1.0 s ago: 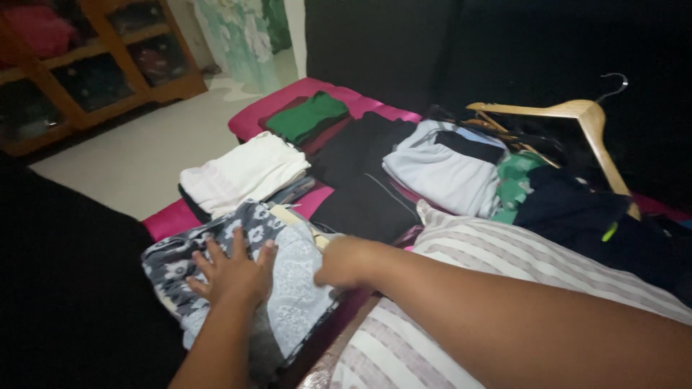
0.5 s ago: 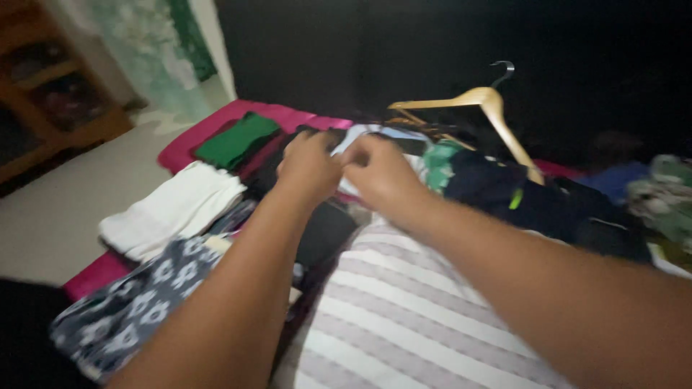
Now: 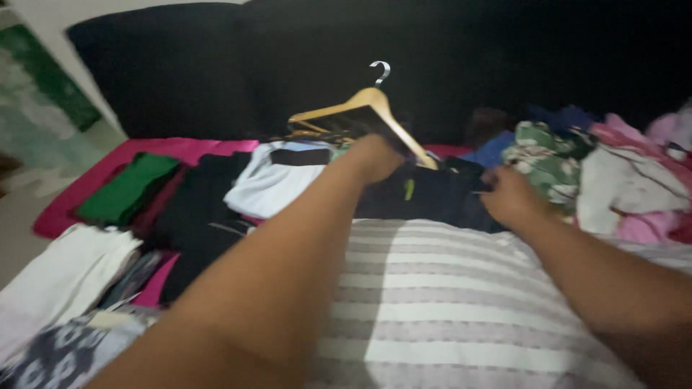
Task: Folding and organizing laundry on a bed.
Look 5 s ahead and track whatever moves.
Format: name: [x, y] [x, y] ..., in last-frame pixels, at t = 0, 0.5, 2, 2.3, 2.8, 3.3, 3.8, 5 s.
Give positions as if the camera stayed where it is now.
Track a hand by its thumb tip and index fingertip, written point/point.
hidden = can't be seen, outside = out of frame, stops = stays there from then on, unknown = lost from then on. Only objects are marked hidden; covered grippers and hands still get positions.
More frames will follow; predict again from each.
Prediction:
black boxer shorts with gray stitching: [467, 197] [476, 196] [457, 135] [437, 127] [471, 106] [496, 126] [460, 120] [461, 135]
left hand: [400, 156]/[398, 160] [423, 206]/[416, 180] [434, 135]/[438, 133] [393, 98]/[407, 95] [374, 115]/[379, 119] [445, 149]/[442, 135] [421, 115]/[431, 119] [424, 107]/[431, 98]
right hand: [480, 190]/[484, 177] [484, 215]/[497, 199] [486, 116]/[474, 105] [468, 187]/[469, 150] [545, 81]/[549, 75] [521, 87]/[523, 79] [476, 135]/[497, 85] [466, 158]/[470, 145]

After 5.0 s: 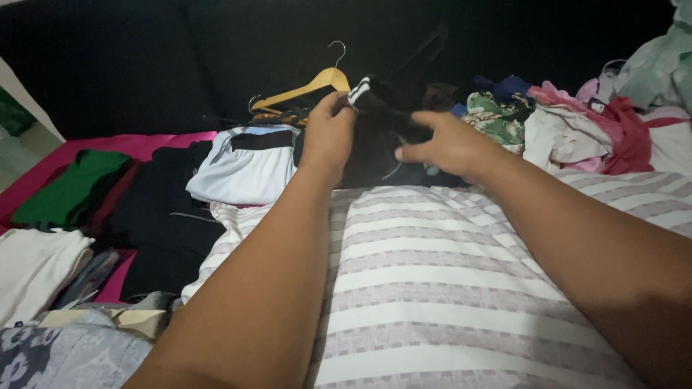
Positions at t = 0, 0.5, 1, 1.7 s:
black boxer shorts with gray stitching: [381, 135] [392, 137] [382, 136] [398, 120]
left hand: [355, 107]/[362, 98] [351, 96]/[353, 90] [325, 90]/[333, 84] [321, 79]/[340, 89]
right hand: [402, 155]/[406, 142] [425, 124]/[436, 117] [425, 140]/[431, 119] [457, 69]/[445, 73]

